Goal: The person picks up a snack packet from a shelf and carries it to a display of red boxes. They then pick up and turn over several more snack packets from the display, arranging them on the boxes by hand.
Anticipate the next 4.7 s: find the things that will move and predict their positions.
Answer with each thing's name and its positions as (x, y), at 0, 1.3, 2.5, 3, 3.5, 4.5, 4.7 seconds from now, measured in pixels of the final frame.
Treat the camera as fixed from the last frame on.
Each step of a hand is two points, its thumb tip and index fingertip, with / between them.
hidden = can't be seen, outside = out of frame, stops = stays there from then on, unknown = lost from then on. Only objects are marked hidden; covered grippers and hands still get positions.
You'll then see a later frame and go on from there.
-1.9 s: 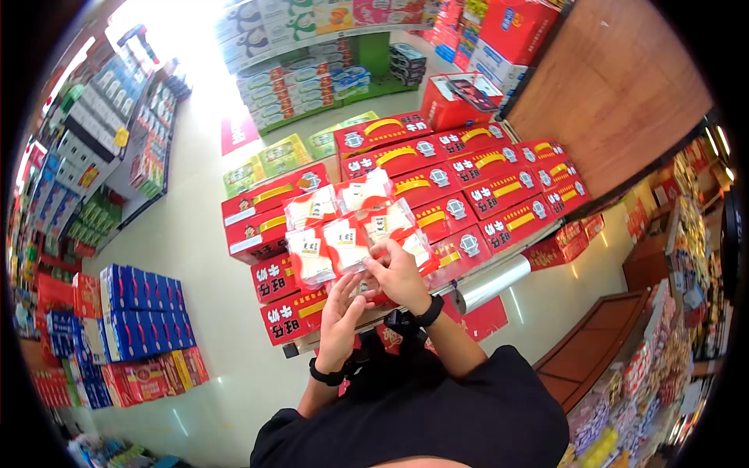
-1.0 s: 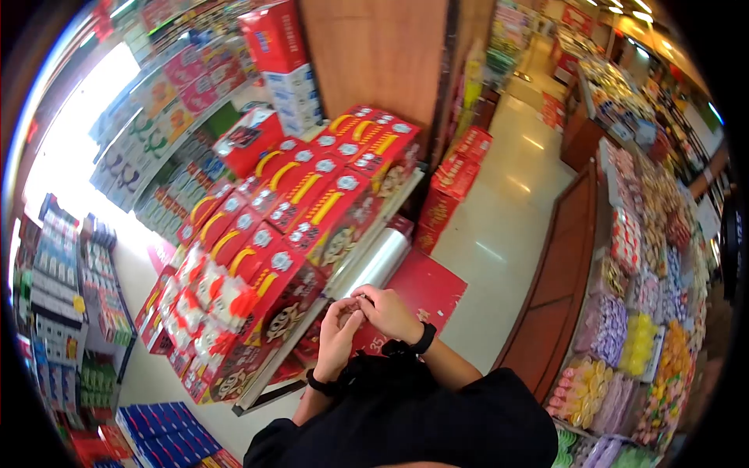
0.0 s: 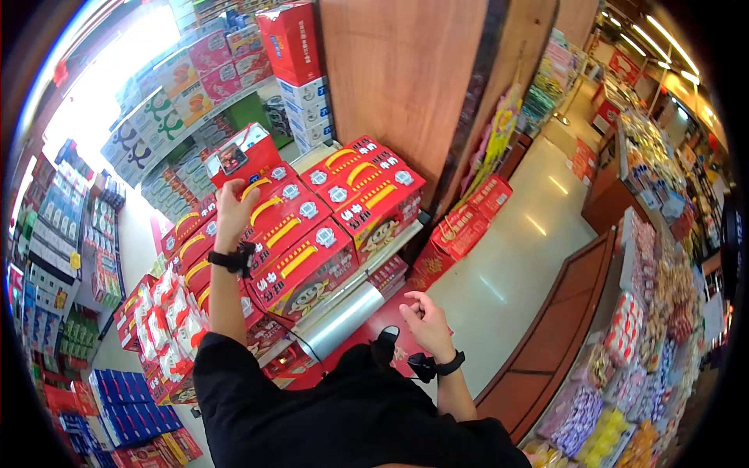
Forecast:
left hand: (256, 187)/(241, 179) (251, 158)/(229, 149) (254, 158)/(232, 150) (290, 170)/(257, 149) (514, 266)/(508, 238) (627, 283)/(626, 281) (631, 290)/(630, 290)
right hand: (403, 305)/(406, 295) (382, 237)/(383, 232) (398, 240)/(398, 237) (408, 240)/(408, 237) (525, 253)/(523, 247) (632, 302)/(633, 308) (639, 310)/(639, 320)

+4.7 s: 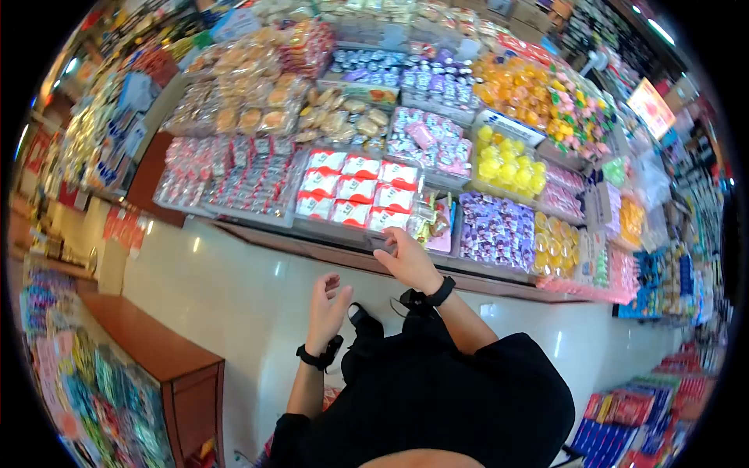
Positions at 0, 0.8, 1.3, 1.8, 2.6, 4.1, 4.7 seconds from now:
red and white snack packet: (399, 175) (401, 173) (397, 174) (407, 176) (537, 360) outside outside
left hand: (348, 286)/(336, 272) (403, 182)/(391, 169) (394, 178)/(381, 167) (397, 177)/(396, 177) (538, 358)/(531, 360) outside outside
right hand: (377, 252)/(386, 232) (402, 181)/(418, 176) (400, 188)/(415, 178) (420, 194)/(427, 196) (552, 375)/(540, 374) outside outside

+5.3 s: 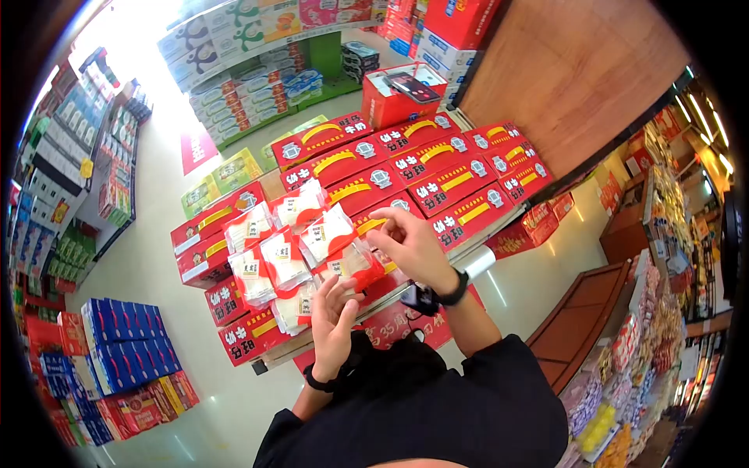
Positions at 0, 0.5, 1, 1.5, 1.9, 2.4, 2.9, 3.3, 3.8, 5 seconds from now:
red and white snack packet: hidden hidden hidden hidden (633, 329) (633, 329) (633, 329) (633, 329) (632, 332) (624, 361)
left hand: (352, 299)/(336, 273) (446, 317)/(440, 290) (542, 335)/(540, 314) (586, 342)/(589, 328) (607, 304)/(608, 298) (624, 280)/(624, 278) (641, 298)/(639, 297) (642, 312)/(640, 312) (636, 328)/(631, 329) (628, 364)/(622, 366)
right hand: (374, 237)/(375, 219) outside/(632, 421) (632, 463)/(648, 425) (608, 353)/(622, 341) (612, 324)/(622, 317) (631, 300)/(635, 299) (645, 312)/(647, 316) (645, 325)/(643, 333) (635, 328)/(631, 335) (629, 362)/(624, 360)

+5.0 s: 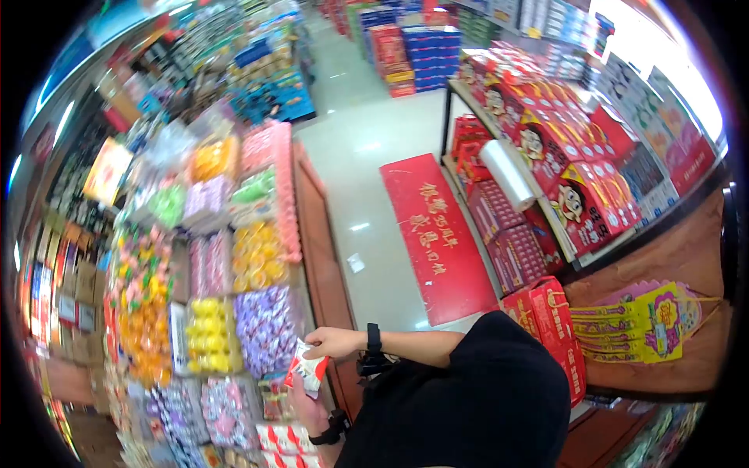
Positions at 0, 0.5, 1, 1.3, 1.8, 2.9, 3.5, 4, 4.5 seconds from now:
red and white snack packet: (307, 367) (376, 247) (395, 141) (421, 119) (450, 82) (493, 61) stops
left hand: (293, 374)/(297, 367) (367, 240)/(373, 241) (388, 130)/(395, 135) (411, 110)/(414, 117) (446, 75)/(446, 83) (486, 61)/(486, 55) (487, 62)/(487, 56) (478, 49)/(477, 44) (472, 50)/(474, 50)
right hand: (305, 355)/(314, 355) (386, 229)/(388, 243) (407, 128)/(405, 140) (433, 108)/(429, 118) (463, 78)/(461, 87) (498, 57)/(505, 63) (512, 66)/(515, 71) (533, 93)/(531, 99) (532, 95)/(526, 99)

